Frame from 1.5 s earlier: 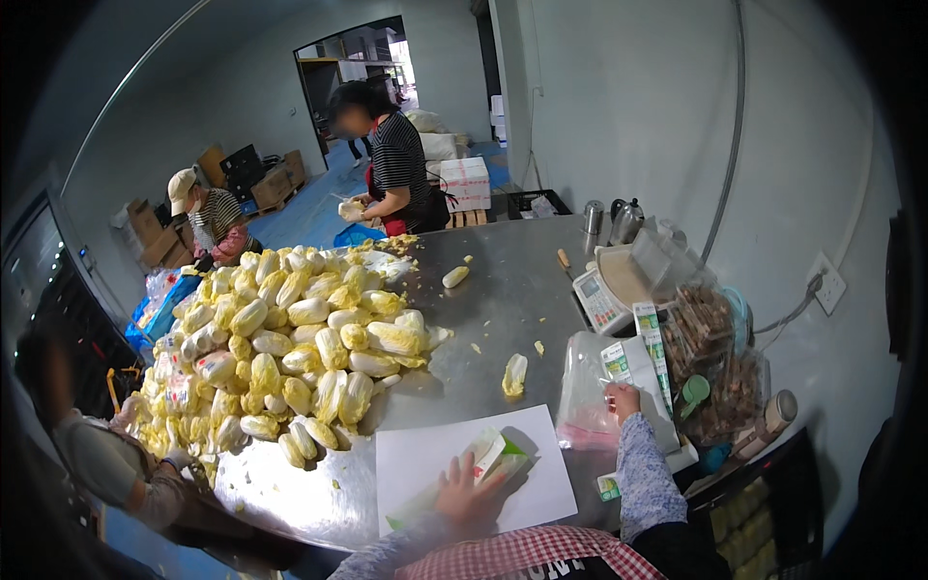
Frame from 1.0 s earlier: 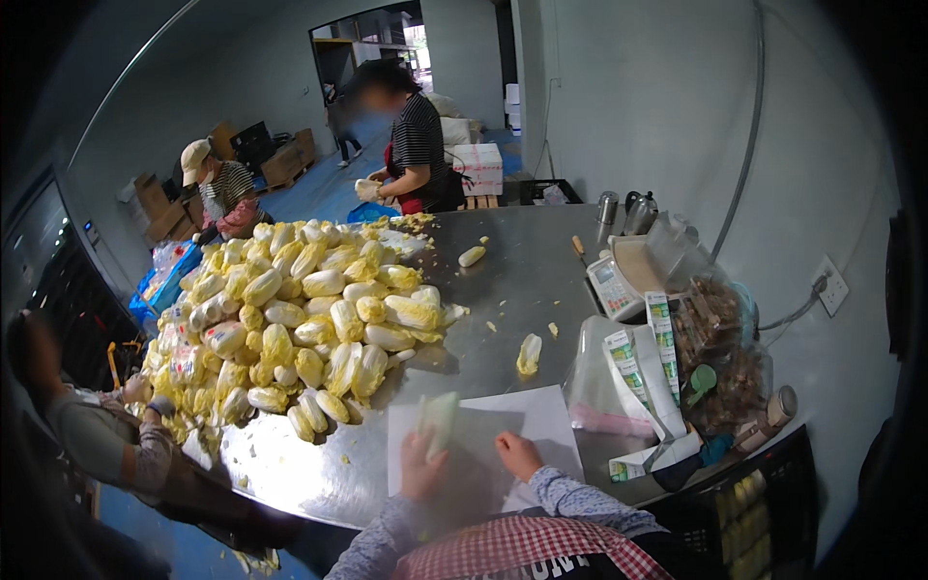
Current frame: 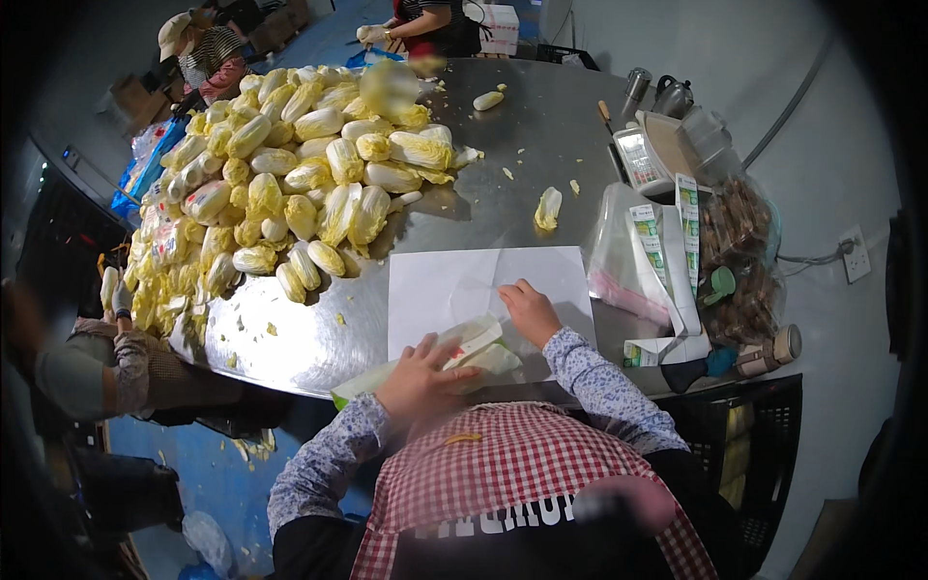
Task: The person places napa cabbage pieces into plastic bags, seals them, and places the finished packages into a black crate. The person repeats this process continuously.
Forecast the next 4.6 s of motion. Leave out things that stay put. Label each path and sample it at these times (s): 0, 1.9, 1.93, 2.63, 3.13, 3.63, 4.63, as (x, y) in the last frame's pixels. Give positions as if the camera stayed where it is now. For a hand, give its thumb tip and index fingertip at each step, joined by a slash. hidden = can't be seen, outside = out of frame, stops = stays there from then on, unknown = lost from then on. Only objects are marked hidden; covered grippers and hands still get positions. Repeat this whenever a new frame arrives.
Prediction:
green printed plastic sheet: (435, 362) (470, 260) (475, 261) (441, 272) (452, 314) (443, 328) (478, 281)
clear plastic bag: (486, 290) (487, 230) (487, 234) (445, 265) (467, 305) (450, 326) (494, 311)
bunch of three baby napa cabbages: (476, 352) hidden hidden hidden hidden hidden (492, 319)
left hand: (458, 404)/(481, 374) (481, 299)/(471, 274) (479, 294)/(470, 269) (421, 265)/(436, 255) (488, 306)/(492, 286) (488, 305)/(496, 293) (505, 255)/(498, 248)
right hand: (506, 302)/(501, 294) (425, 286)/(424, 278) (423, 290)/(422, 284) (449, 327)/(432, 297) (449, 360)/(439, 326) (496, 334)/(493, 280) (496, 327)/(501, 287)

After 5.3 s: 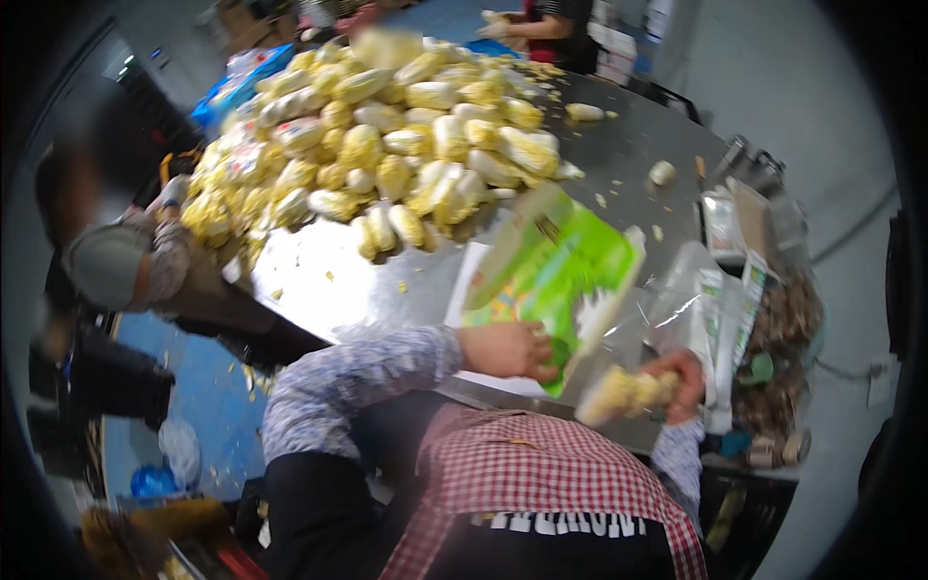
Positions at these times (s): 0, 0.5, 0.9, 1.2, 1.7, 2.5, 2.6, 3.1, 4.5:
green printed plastic sheet: (551, 283) (531, 312) stops
clear plastic bag: (631, 380) (616, 282) (576, 327) (569, 332) (565, 334) (555, 383) (556, 381) (566, 365) (569, 333)
bunch of three baby napa cabbages: (626, 393) (613, 294) (584, 318) (583, 323) (578, 323) (564, 380) (563, 378) (570, 365) (585, 317)
baby napa cabbage: (407, 226) (407, 226) (401, 224) (404, 225) (424, 255) hidden hidden hidden (419, 259)
baby napa cabbage: (584, 112) (584, 112) (584, 112) (584, 112) (584, 112) (584, 112) (590, 109) (600, 128) (519, 365)
left hand: (526, 368)/(552, 367) (432, 287)/(446, 271) (432, 234)/(404, 213) (428, 241)/(405, 213) (429, 263)/(427, 228) (580, 103)/(568, 76) (585, 106)/(572, 78) (602, 132)/(593, 125) (533, 341)/(546, 318)
right hand: (682, 355)/(659, 368) (634, 299)/(626, 292) (535, 354)/(546, 337) (524, 347)/(535, 330) (524, 350)/(526, 336) (515, 389)/(516, 399) (518, 379)/(519, 389) (533, 357)/(532, 365) (532, 337)/(531, 323)

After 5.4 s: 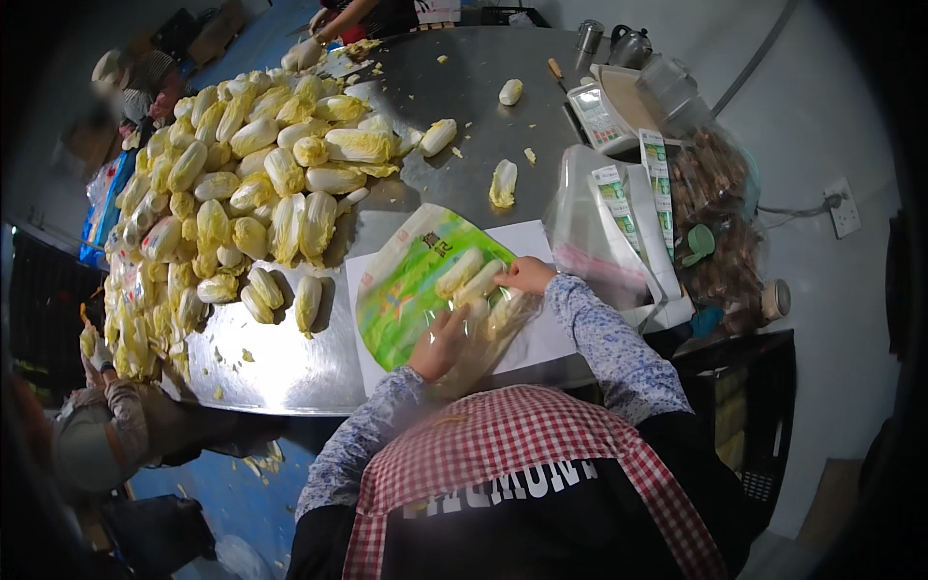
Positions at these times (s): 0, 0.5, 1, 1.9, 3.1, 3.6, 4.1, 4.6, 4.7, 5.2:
clear plastic bag: (476, 309) (478, 304) (468, 307) (448, 305) (444, 313) (454, 309) (449, 308) (440, 285) (449, 286) (461, 290)
bunch of three baby napa cabbages: (477, 286) (480, 284) (480, 280) (443, 271) (440, 282) (444, 285) (440, 284) (437, 283) (447, 287) (458, 290)
baby napa cabbage: (473, 315) (486, 305) (495, 294) (452, 271) (450, 279) (453, 281) (449, 279) (449, 280) (462, 284) (470, 287)
left hand: (459, 341)/(462, 305) (475, 332)/(474, 297) (396, 315)/(397, 300) (401, 313)/(404, 320) (420, 383)/(439, 387) (382, 429)/(398, 421) (401, 364)/(418, 344) (395, 315)/(400, 315) (405, 303)/(412, 309) (411, 296)/(413, 309)
right hand: (495, 284)/(514, 284) (506, 278)/(515, 254) (526, 300)/(525, 302) (494, 300)/(493, 309) (427, 401)/(432, 396) (575, 478)/(583, 475) (503, 336)/(492, 317) (498, 273)/(494, 278) (501, 272)/(501, 284) (498, 274)/(505, 286)

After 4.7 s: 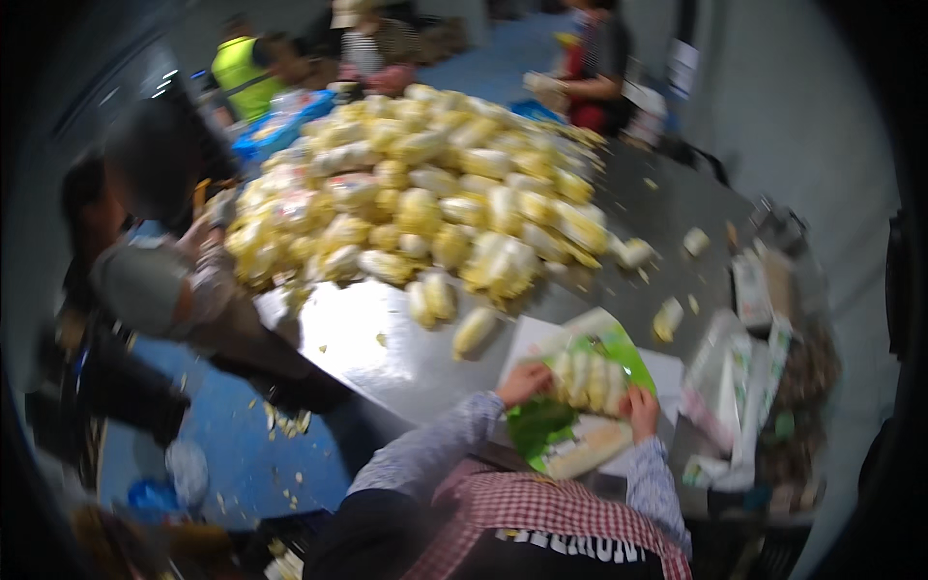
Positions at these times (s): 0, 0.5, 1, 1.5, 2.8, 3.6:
clear plastic bag: (587, 380) (589, 388) (583, 383) (594, 392) (620, 377) outside
bunch of three baby napa cabbages: (584, 380) (586, 387) (580, 381) (593, 390) (615, 371) outside
left hand: (549, 375)/(550, 383) (553, 372)/(545, 383) (561, 363)/(556, 349) (582, 408)/(598, 368) (613, 373)/(629, 361) (703, 441)/(700, 446)
right hand: (634, 387)/(627, 397) (623, 388)/(621, 401) (621, 386)/(614, 400) (628, 398)/(619, 415) (684, 398)/(677, 383) outside

